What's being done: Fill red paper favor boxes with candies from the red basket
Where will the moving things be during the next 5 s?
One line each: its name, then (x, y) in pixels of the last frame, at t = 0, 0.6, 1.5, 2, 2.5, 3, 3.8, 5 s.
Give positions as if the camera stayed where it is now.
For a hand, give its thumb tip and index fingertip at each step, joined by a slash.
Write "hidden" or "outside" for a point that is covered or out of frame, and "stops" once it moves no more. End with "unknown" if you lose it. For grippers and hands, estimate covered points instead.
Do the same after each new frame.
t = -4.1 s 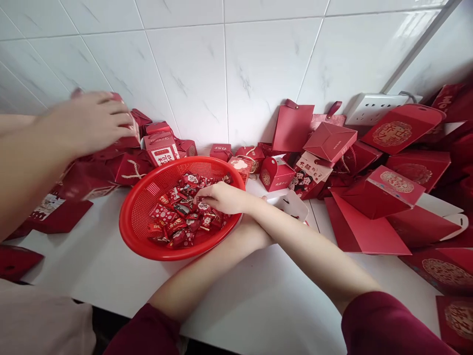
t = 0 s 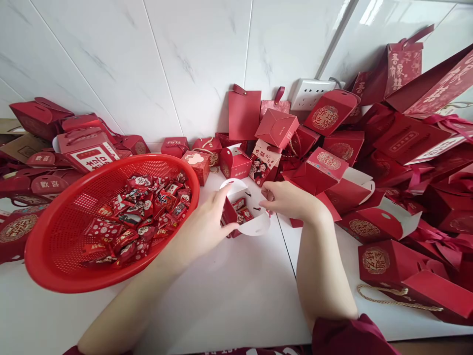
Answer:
red favor box with rounded flaps and ribbon: (244, 211) (242, 210) (238, 215) (240, 215) (242, 217) (243, 216) (241, 233) outside
left hand: (236, 223)/(235, 185) (241, 223)/(242, 203) (236, 214)/(233, 186) (238, 218)/(233, 195) (243, 227)/(233, 196) (246, 230)/(236, 200) (244, 255)/(246, 222) outside
right hand: (258, 203)/(262, 201) (256, 236)/(242, 206) (251, 209)/(233, 189) (246, 202)/(233, 195) (237, 199)/(228, 193) (240, 209)/(226, 198) (250, 208)/(247, 197) (266, 200)/(264, 195)

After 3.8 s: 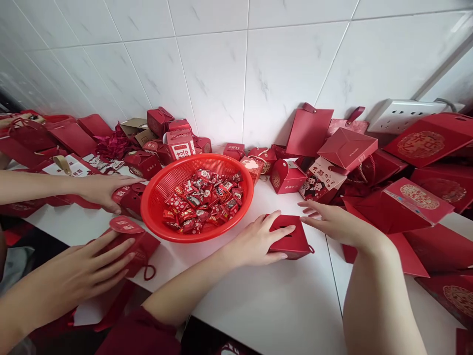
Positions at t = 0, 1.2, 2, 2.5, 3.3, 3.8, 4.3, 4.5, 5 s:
red favor box with rounded flaps and ribbon: (289, 237) (107, 129) (131, 151) (140, 158) stops
small red favor box with gold emblem: (287, 177) (287, 177) (287, 177) (287, 177) (278, 186) (270, 234) (268, 253) (284, 235) (288, 208)
left hand: (289, 258)/(295, 228) (114, 131)/(100, 136) unknown
right hand: (302, 216)/(298, 206) (322, 213)/(318, 209) (310, 215)/(309, 208) (314, 210)/(311, 204) (296, 187)/(287, 184) (289, 219)/(293, 223) (280, 225)/(278, 229) (296, 210)/(295, 220) (317, 184)/(304, 183)

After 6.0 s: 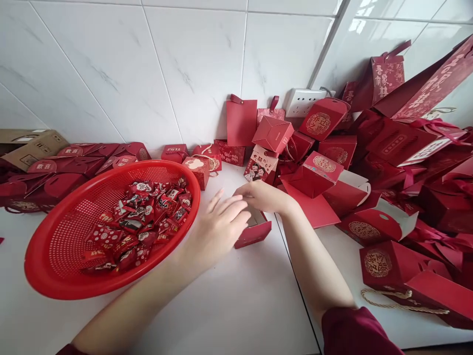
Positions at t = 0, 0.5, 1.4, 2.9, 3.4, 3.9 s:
small red favor box with gold emblem: (251, 226) (248, 225) (240, 221) (247, 237) (234, 220) (223, 206)
left hand: (238, 222)/(245, 220) (244, 233)/(230, 231) (249, 244)/(227, 223) (263, 255)/(255, 225) unknown
right hand: (240, 198)/(235, 205) (251, 199)/(248, 203) (251, 195)/(245, 199) (173, 212)/(172, 215) (151, 216)/(152, 206) unknown

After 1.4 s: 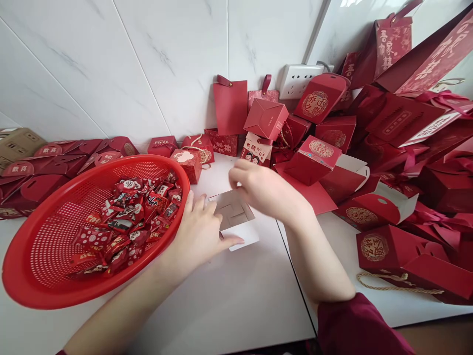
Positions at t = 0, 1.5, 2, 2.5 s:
small red favor box with gold emblem: (233, 215) (238, 233) (224, 215) (214, 201)
left hand: (242, 239)/(220, 218) (256, 250)/(248, 219) unknown
right hand: (242, 188)/(236, 193) (156, 212)/(156, 215) (139, 216)/(139, 206) unknown

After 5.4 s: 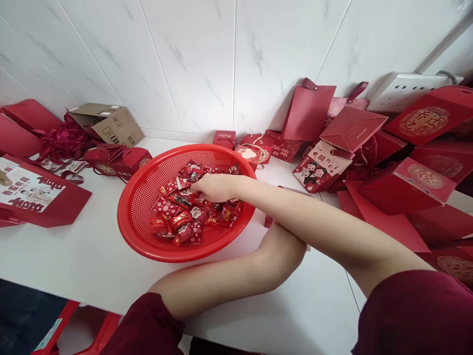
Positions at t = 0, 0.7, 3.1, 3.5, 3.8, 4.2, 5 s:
small red favor box with gold emblem: hidden (293, 197) hidden (295, 207) (283, 195) (284, 201) (291, 206)
orange-red wrapped candy: hidden hidden hidden (256, 169) (315, 181) (332, 173) hidden
right hand: (205, 194)/(197, 199) (349, 178)/(327, 162) (222, 222)/(219, 220) (255, 177)/(253, 175) (318, 189)/(305, 184) (354, 176)/(345, 172) (319, 190)/(311, 196)

